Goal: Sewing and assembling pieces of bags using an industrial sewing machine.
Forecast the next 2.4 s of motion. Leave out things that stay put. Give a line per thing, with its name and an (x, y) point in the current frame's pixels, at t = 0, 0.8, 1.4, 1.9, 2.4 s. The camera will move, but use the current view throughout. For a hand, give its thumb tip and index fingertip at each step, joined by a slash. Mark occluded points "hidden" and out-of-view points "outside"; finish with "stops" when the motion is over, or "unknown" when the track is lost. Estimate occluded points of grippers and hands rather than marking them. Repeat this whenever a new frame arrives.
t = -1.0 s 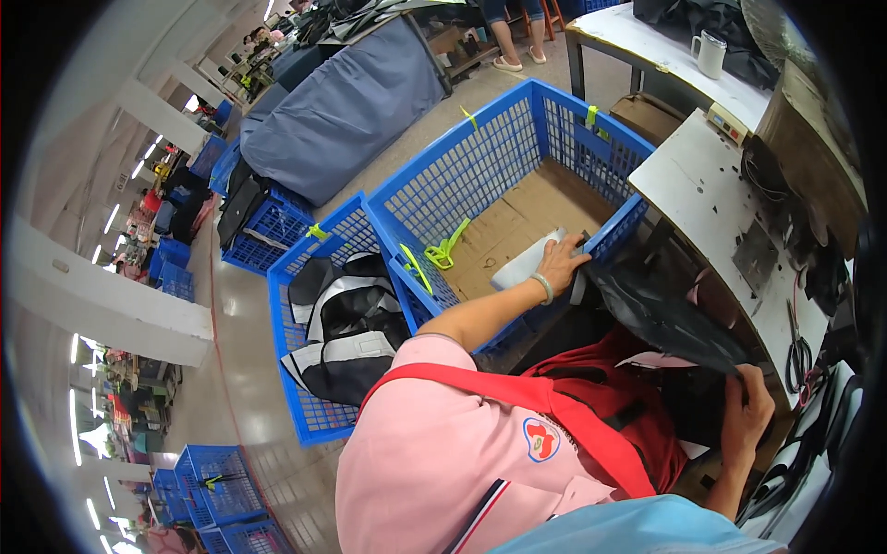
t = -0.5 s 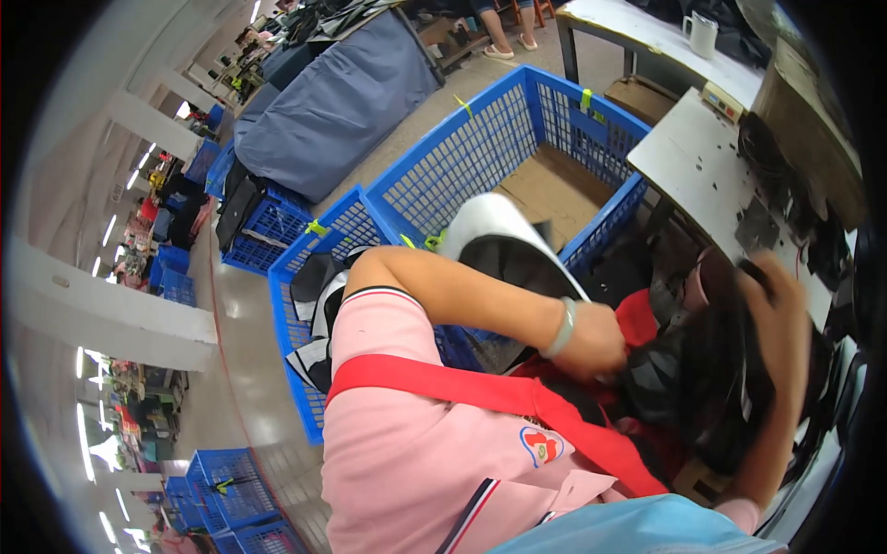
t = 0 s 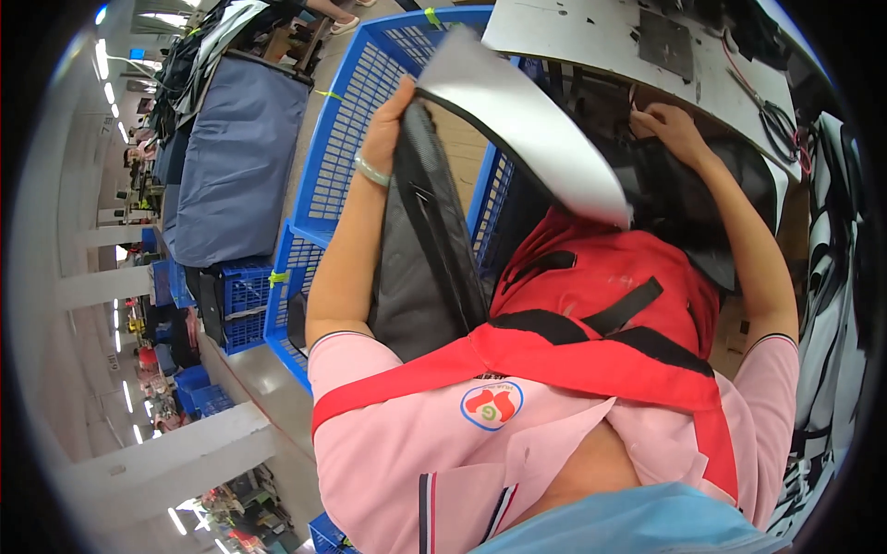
black and white fabric bag piece: (520, 138) (620, 163) (672, 137) (638, 121) (678, 140)
left hand: (404, 81)/(420, 105) (592, 128)/(598, 127) (682, 40)/(655, 37) (601, 44)/(580, 45) (699, 39)/(676, 39)
right hand: (636, 116)/(648, 125) (703, 330)/(710, 314) (736, 262)/(737, 233) (752, 327)/(758, 288) (707, 236)/(696, 218)

